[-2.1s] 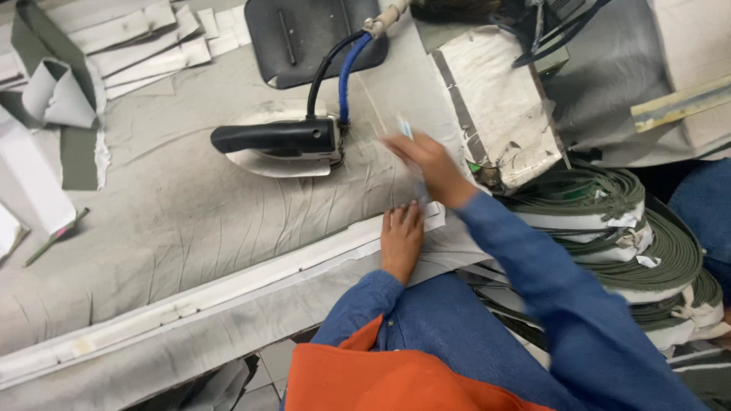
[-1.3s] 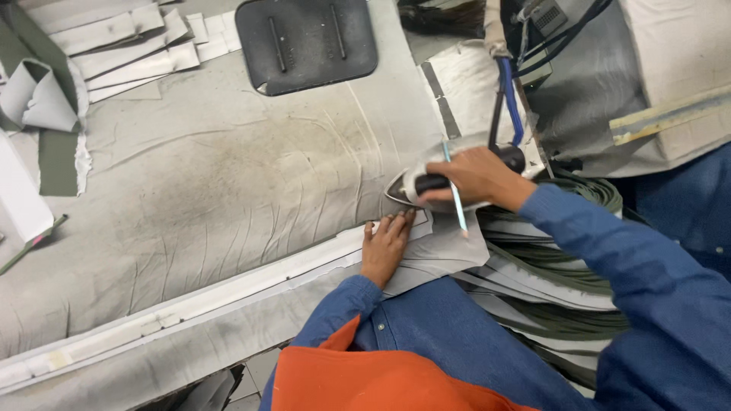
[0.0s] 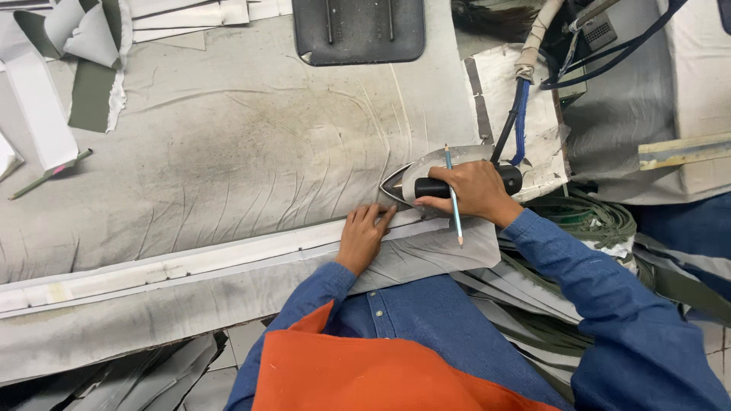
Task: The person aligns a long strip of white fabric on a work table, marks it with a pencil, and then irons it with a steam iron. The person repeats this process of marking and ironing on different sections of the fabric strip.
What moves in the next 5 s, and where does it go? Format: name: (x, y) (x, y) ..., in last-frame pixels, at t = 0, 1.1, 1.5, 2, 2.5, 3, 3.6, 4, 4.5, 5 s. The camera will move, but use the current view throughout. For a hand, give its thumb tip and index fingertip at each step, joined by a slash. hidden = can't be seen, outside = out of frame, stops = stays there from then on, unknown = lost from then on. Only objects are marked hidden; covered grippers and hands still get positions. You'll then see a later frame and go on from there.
steam iron with black handle: (450, 182) (401, 200) (364, 210) (311, 225) (271, 232) (197, 246) (72, 273) outside outside outside
light blue striped pencil: (453, 195) (398, 221) (353, 232) (290, 250) (238, 263) (144, 279) outside outside outside outside
left hand: (388, 234)/(395, 214) (331, 252)/(330, 231) (295, 258)/(297, 241) (235, 268)/(243, 256) (205, 282)/(202, 261) (131, 296)/(132, 278) (12, 320)/(10, 304) outside outside outside
right hand: (420, 208)/(435, 188) (371, 241)/(381, 214) (327, 251)/(338, 226) (264, 272)/(277, 245) (210, 282)/(226, 252) (115, 299)/(137, 271) outside outside outside outside

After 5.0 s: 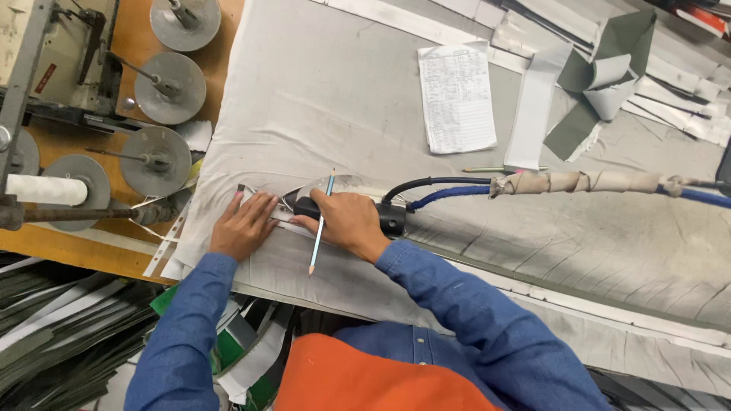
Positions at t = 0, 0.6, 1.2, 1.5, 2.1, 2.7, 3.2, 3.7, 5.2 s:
steam iron with black handle: (345, 208) (281, 185) (544, 255) (680, 238) (685, 242) stops
light blue striped pencil: (322, 221) (240, 194) (322, 228) (359, 243) (428, 271) (301, 247) (386, 276) (499, 311) outside
left hand: (278, 226)/(278, 205) (241, 217)/(237, 216) (427, 296)/(431, 290) (481, 294)/(488, 288) (288, 214)/(298, 222) (271, 212)/(280, 220) (348, 253)/(359, 248) (449, 281)/(465, 277) (694, 348)/(725, 345)
right hand: (299, 228)/(320, 211) (227, 198)/(248, 178) (549, 256)/(549, 258) (718, 228)/(709, 230) (405, 268)/(403, 254) (300, 248)/(294, 241) (389, 279)/(382, 266) (500, 313)/(489, 296) outside

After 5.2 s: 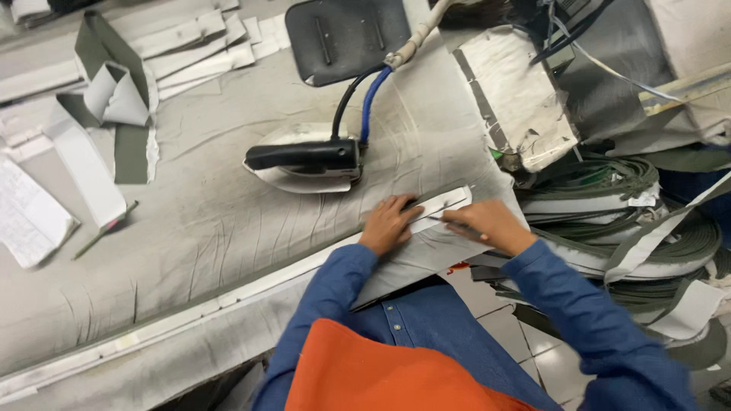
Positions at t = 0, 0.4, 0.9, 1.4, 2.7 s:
light blue striped pencil: (461, 227) (486, 233) (280, 288) (226, 332) hidden
long white template strip with marks: (223, 301) (223, 301) (162, 350) (104, 397) (192, 327)
white and green fabric strip with pink sticker: (211, 314) (211, 314) (227, 303) (186, 309) outside
left hand: (406, 235)/(422, 214) (393, 244)/(398, 229) (178, 350)/(115, 372) (137, 343)/(148, 343) outside
right hand: (458, 233)/(442, 220) (462, 234)/(454, 224) (269, 281)/(259, 277) (209, 340)/(205, 334) (299, 316)/(274, 313)

